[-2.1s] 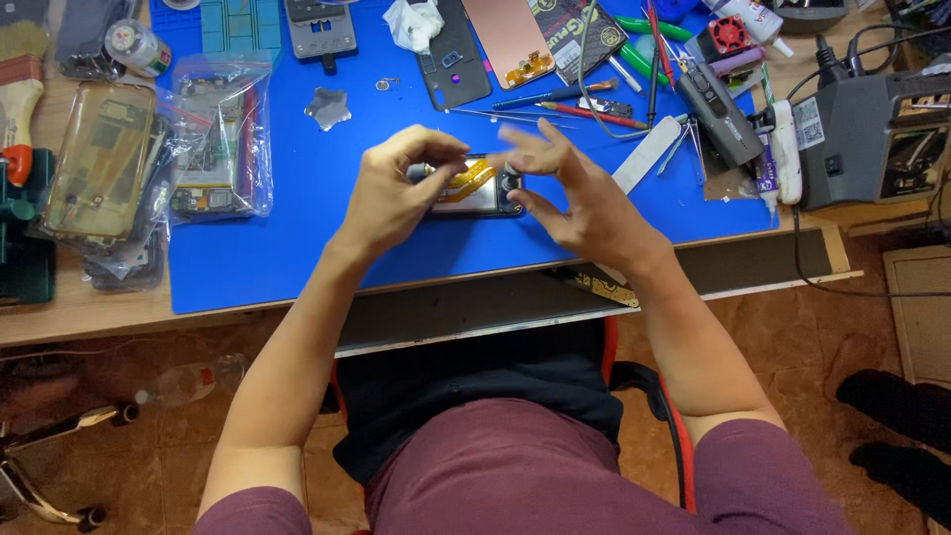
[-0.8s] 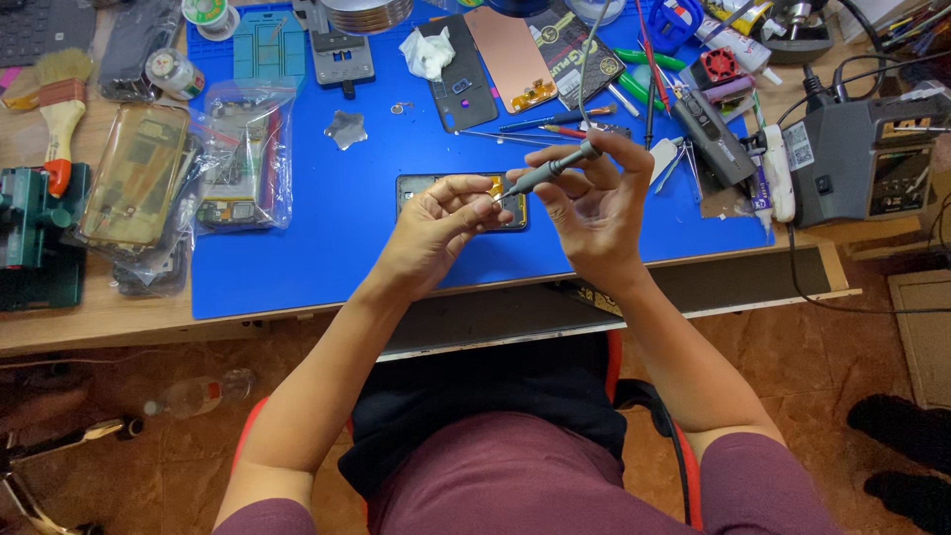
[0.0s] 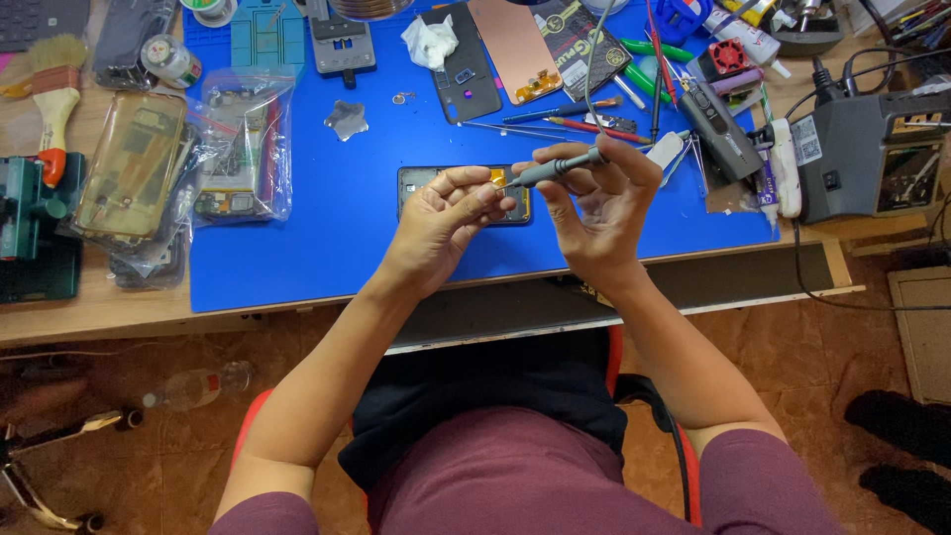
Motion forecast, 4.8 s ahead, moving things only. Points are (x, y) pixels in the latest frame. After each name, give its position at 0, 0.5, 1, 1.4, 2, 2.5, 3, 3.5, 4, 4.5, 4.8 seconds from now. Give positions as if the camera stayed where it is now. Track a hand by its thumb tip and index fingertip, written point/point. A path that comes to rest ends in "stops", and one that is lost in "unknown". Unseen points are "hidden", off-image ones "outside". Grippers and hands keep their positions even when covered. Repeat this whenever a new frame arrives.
grey precision screwdriver: (553, 168) (541, 160) (521, 167) (518, 175) (505, 176) (513, 173) (521, 169) (530, 165) (563, 157) (499, 115) (459, 92)
left hand: (490, 192)/(490, 172) (502, 200)/(487, 157) (345, 115)/(373, 138) (377, 131)/(387, 141) (370, 132)/(382, 142) (373, 135)/(379, 145) (380, 138)/(385, 148) (414, 115)/(413, 115) (399, 98)/(399, 102) (399, 109)/(392, 90) (401, 120)/(405, 104)
right hand: (541, 187)/(604, 137) (536, 175)/(580, 124) (520, 182)/(525, 133) (517, 185)/(518, 160) (513, 194)/(520, 167) (493, 179)/(536, 162) (498, 198)/(521, 171) (507, 184)/(513, 157) (552, 181)/(561, 120) (483, 141)/(514, 73) (435, 121)/(474, 48)

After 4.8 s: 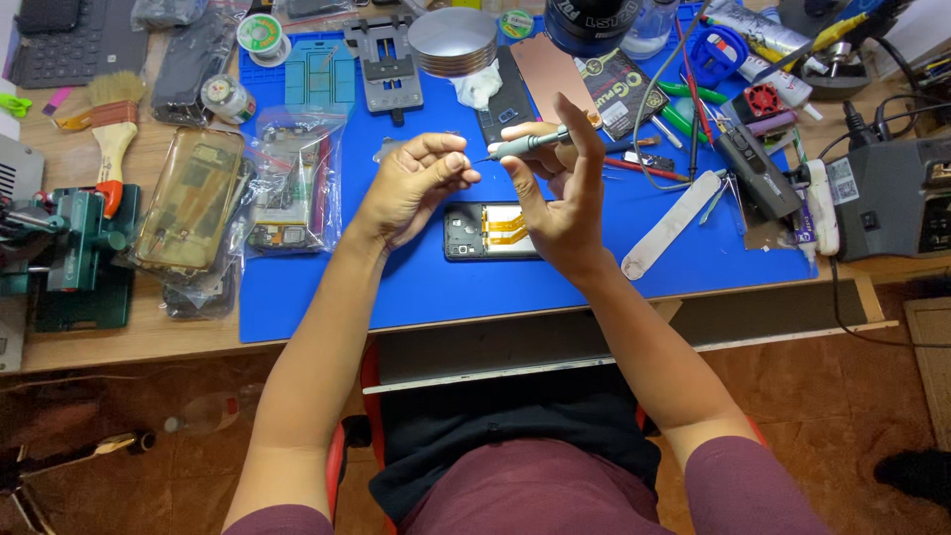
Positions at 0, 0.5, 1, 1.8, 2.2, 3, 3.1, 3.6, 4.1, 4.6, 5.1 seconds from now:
grey precision screwdriver: (535, 141) (525, 143) (525, 142) (517, 136) (490, 156) (477, 181) (480, 185) (485, 174) hidden hidden hidden
left hand: (460, 160)/(464, 145) (462, 164)/(470, 146) (458, 160)/(462, 138) (462, 168)/(464, 144) (420, 134)/(421, 122) (429, 130)/(434, 118) (438, 112)/(447, 104) (445, 115)/(450, 114) stops
right hand: (506, 166)/(557, 103) (496, 167)/(543, 108) (508, 161)/(570, 100) (496, 157)/(554, 93) (485, 185)/(499, 131) (479, 197)/(479, 175) (477, 195)/(481, 178) (472, 186)/(472, 163) (486, 196)/(494, 173) (476, 185)/(498, 172) (450, 181)/(459, 162)

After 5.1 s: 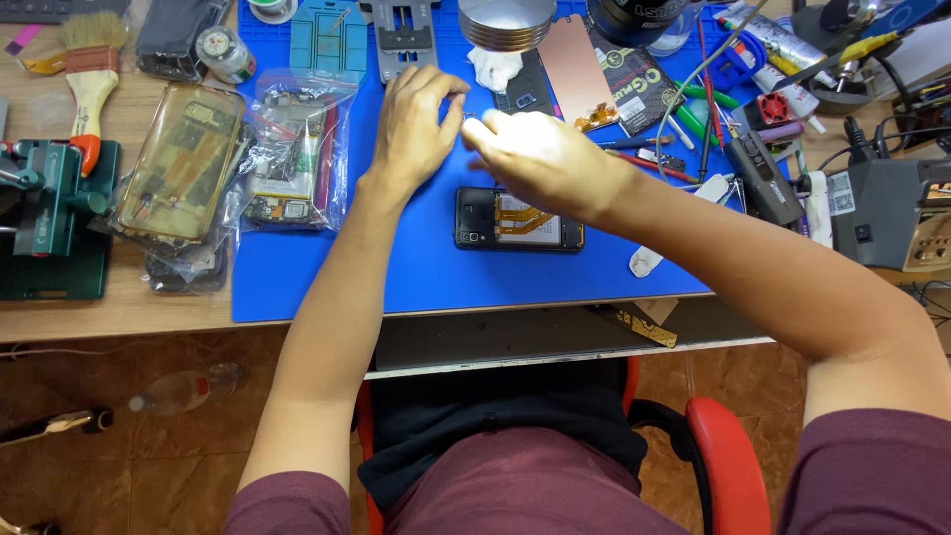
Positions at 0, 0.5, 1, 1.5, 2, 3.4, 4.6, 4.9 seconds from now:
left hand: (459, 98)/(465, 94) (459, 97)/(463, 94) (458, 94)/(465, 90) (462, 100)/(467, 91) (459, 101)/(464, 86) (462, 85)/(474, 85) (461, 128)/(470, 124) (465, 116)/(468, 114)
right hand: (471, 167)/(483, 148) (473, 173)/(522, 159) (482, 183)/(524, 164) (516, 164)/(508, 165) (522, 171)/(471, 166) (559, 118)/(552, 99) (566, 122)/(566, 109) (568, 120)/(570, 106)

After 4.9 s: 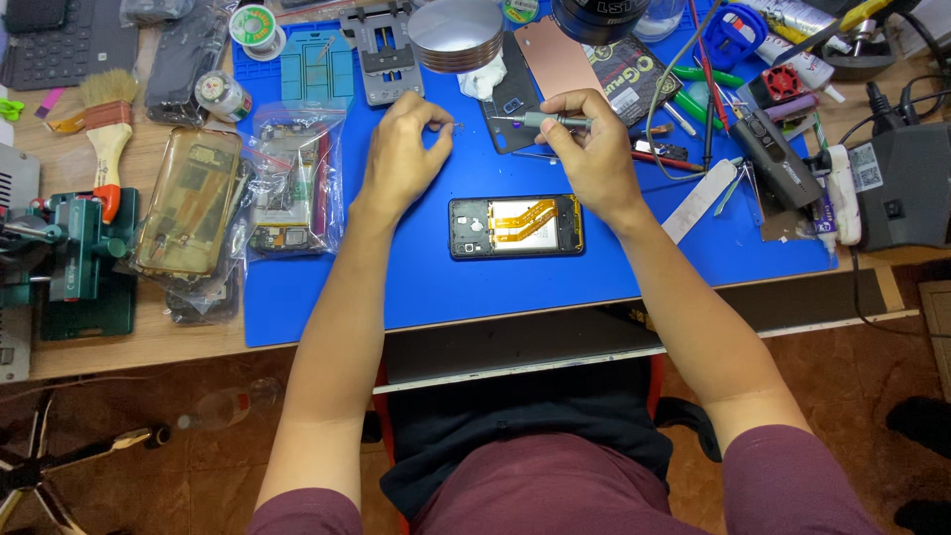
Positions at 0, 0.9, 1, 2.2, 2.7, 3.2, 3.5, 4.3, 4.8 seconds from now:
grey precision screwdriver: (545, 120) (549, 121) (548, 120) (541, 121) (542, 128) (538, 130) (537, 137) (489, 179) hidden
left hand: (448, 128)/(450, 126) (431, 124)/(452, 111) (427, 126)/(443, 130) (473, 119)/(465, 112) (475, 124)/(468, 109) (475, 126)/(470, 109) (481, 132)/(471, 116) (459, 197)/(483, 182) (437, 158)/(454, 149)
right hand: (546, 122)/(547, 109) (550, 121)/(548, 109) (551, 121)/(548, 109) (547, 116)/(538, 109) (535, 132)/(535, 118) (531, 138)/(533, 121) (531, 134)/(530, 126) (493, 183)/(490, 171) (462, 192)/(493, 169)

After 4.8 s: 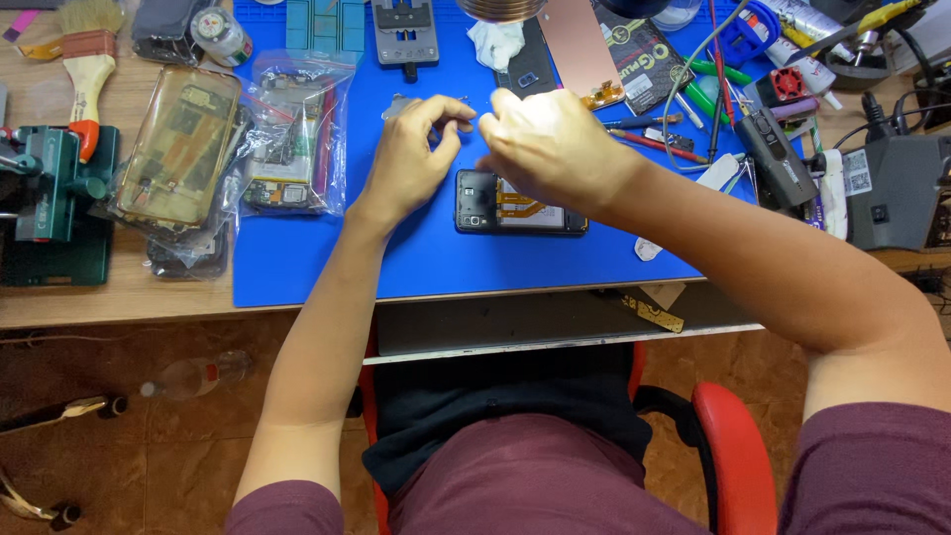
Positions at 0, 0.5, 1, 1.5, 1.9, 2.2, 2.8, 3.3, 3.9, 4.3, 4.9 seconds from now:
grey precision screwdriver: hidden hidden hidden hidden hidden (524, 133) (584, 153) (585, 153) (583, 152) (563, 142) (539, 176)
left hand: (455, 124)/(474, 116) (443, 122)/(460, 113) (432, 113)/(448, 104) (433, 111)/(445, 103) (446, 115)/(452, 111) (454, 117)/(458, 115) (464, 107)/(457, 110) (457, 108)/(459, 107) (458, 89)/(450, 81) (469, 139)/(466, 119) (469, 167)/(466, 143)
right hand: (476, 163)/(511, 141) (493, 155)/(500, 134) (475, 146)/(531, 146) (485, 168)/(507, 137) (504, 164)/(503, 144) (518, 148)/(527, 129) (580, 159)/(580, 144) (584, 157)/(583, 144) (584, 156)/(583, 143) (561, 153)/(560, 129) (543, 178)/(543, 166)

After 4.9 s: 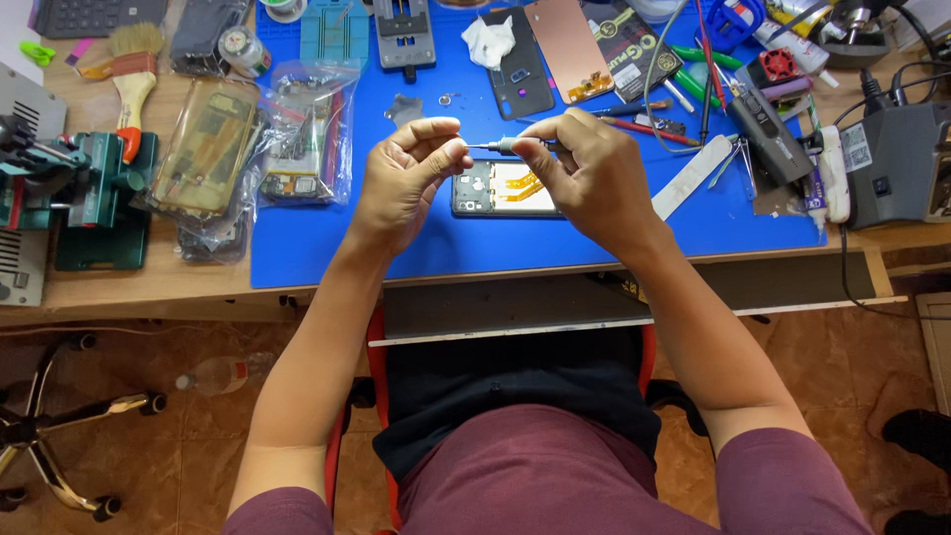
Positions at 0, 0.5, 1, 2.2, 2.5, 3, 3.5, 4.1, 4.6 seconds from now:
grey precision screwdriver: (516, 144) (514, 177) (497, 189) hidden hidden hidden (496, 178) (503, 191) (541, 145)
left hand: (458, 145)/(456, 125) (459, 180)/(467, 149) (415, 153)/(430, 140) (433, 72)/(439, 66) (446, 85)/(447, 82) (462, 110)/(457, 107) (463, 95)/(457, 84) (466, 169)/(455, 153) (476, 176)/(469, 161)
right hand: (518, 144)/(521, 136) (513, 191)/(511, 177) (499, 194)/(496, 181) (471, 198)/(505, 185) (501, 186)/(489, 185) (491, 199)/(497, 182) (490, 193)/(495, 153) (494, 206)/(508, 174) (548, 156)/(593, 115)

